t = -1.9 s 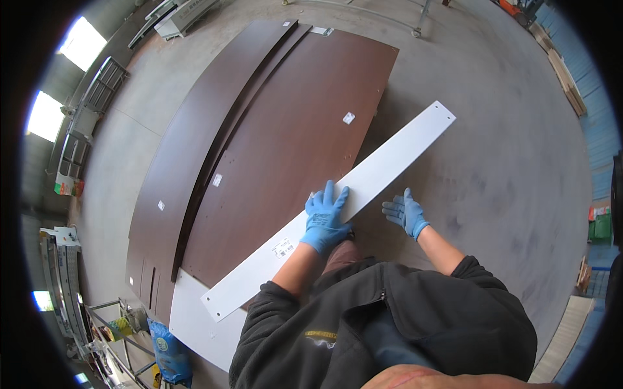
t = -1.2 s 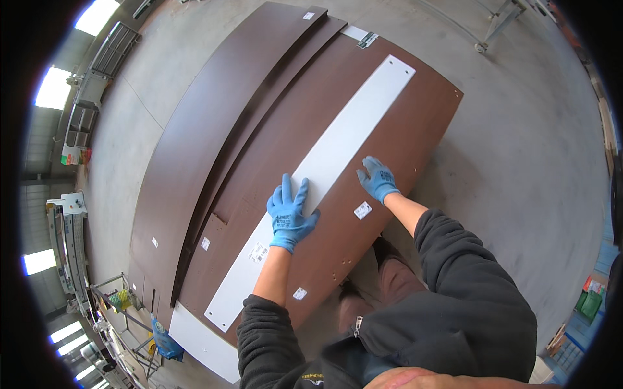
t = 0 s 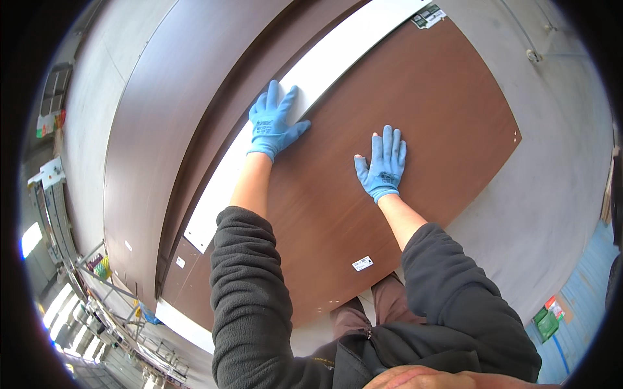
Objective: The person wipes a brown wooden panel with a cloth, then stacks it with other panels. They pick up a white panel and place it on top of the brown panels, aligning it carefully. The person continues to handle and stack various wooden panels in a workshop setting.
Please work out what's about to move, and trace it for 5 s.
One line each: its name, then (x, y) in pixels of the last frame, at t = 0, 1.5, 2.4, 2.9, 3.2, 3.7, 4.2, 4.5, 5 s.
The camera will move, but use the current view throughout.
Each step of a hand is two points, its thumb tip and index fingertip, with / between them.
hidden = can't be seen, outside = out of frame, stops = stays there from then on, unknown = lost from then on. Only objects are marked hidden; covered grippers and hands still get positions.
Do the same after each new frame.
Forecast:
long narrow white panel: (277, 107) (277, 110) (316, 73) (312, 77) (309, 78) (317, 77) stops
left hand: (305, 124)/(295, 88) (288, 155)/(262, 138) (326, 105)/(294, 92) (325, 107)/(295, 95) (325, 108)/(296, 95) (324, 111)/(295, 96) stops
right hand: (360, 155)/(377, 133) (357, 157)/(374, 136) (350, 170)/(365, 146) (376, 124)/(378, 106) (343, 53)/(324, 51) (352, 37)/(336, 37) (429, 13)/(428, 12) (424, 11)/(422, 15) outside

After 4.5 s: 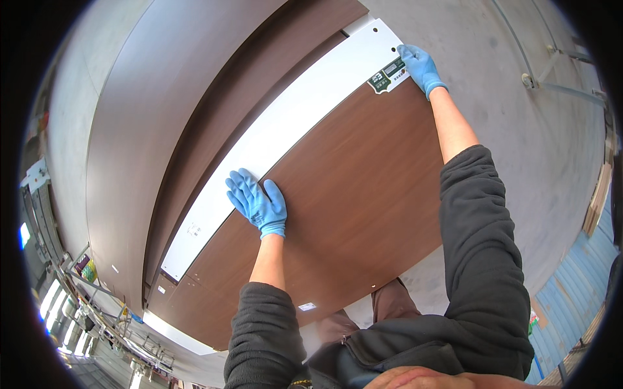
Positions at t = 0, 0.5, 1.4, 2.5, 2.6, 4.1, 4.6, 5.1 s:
long narrow white panel: (263, 143) (262, 144) (248, 163) (217, 173) stops
left hand: (268, 182)/(239, 169) (268, 182)/(239, 169) (276, 177)/(243, 165) (188, 269)/(175, 265) (188, 269)/(175, 265) (305, 330)/(296, 315) (330, 316)/(325, 308) (319, 320)/(318, 316)
right hand: (399, 45)/(398, 47) (343, 35)/(346, 16) (290, 158)/(292, 133) (235, 196)/(221, 177) (219, 207)/(203, 190) (343, 342)/(348, 337) (377, 341)/(377, 335) (397, 340)/(397, 333)

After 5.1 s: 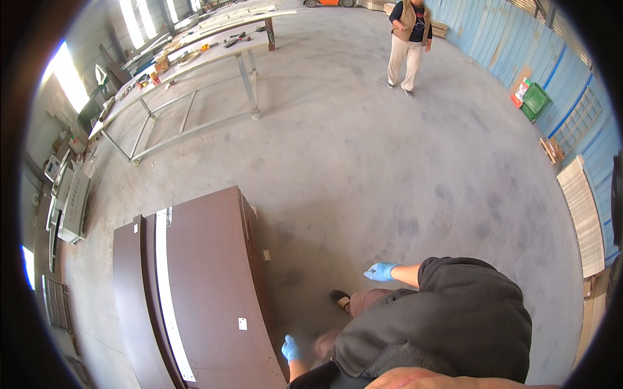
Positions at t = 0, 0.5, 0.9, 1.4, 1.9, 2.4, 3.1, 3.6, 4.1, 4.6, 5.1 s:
left hand: (291, 334)/(295, 335) (308, 375)/(310, 377) (311, 388)/outside (308, 383)/(301, 381) (309, 380)/(305, 383) (302, 377)/(309, 381) outside outside/(377, 388) outside outside outside
right hand: (364, 275)/(369, 275) (359, 313)/(363, 309) (355, 333)/(358, 329) (363, 328)/(367, 324) (370, 326)/(373, 322) (366, 331)/(369, 327) (344, 315)/(346, 309) (303, 345)/(301, 337) outside outside outside

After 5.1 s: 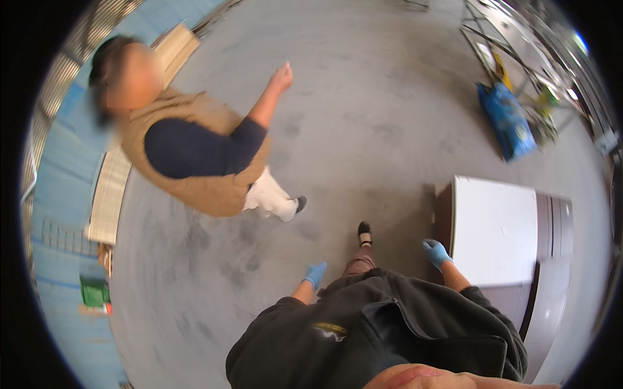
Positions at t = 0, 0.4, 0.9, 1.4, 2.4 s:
left hand: (324, 259)/(324, 266) (326, 185)/(326, 191) (359, 125)/(358, 130) (374, 92)/(374, 95) (390, 55)/(389, 60)
right hand: (422, 243)/(423, 242) (431, 213)/(432, 220) (443, 134)/(445, 141) (444, 86)/(446, 93) (479, 47)/(480, 49)

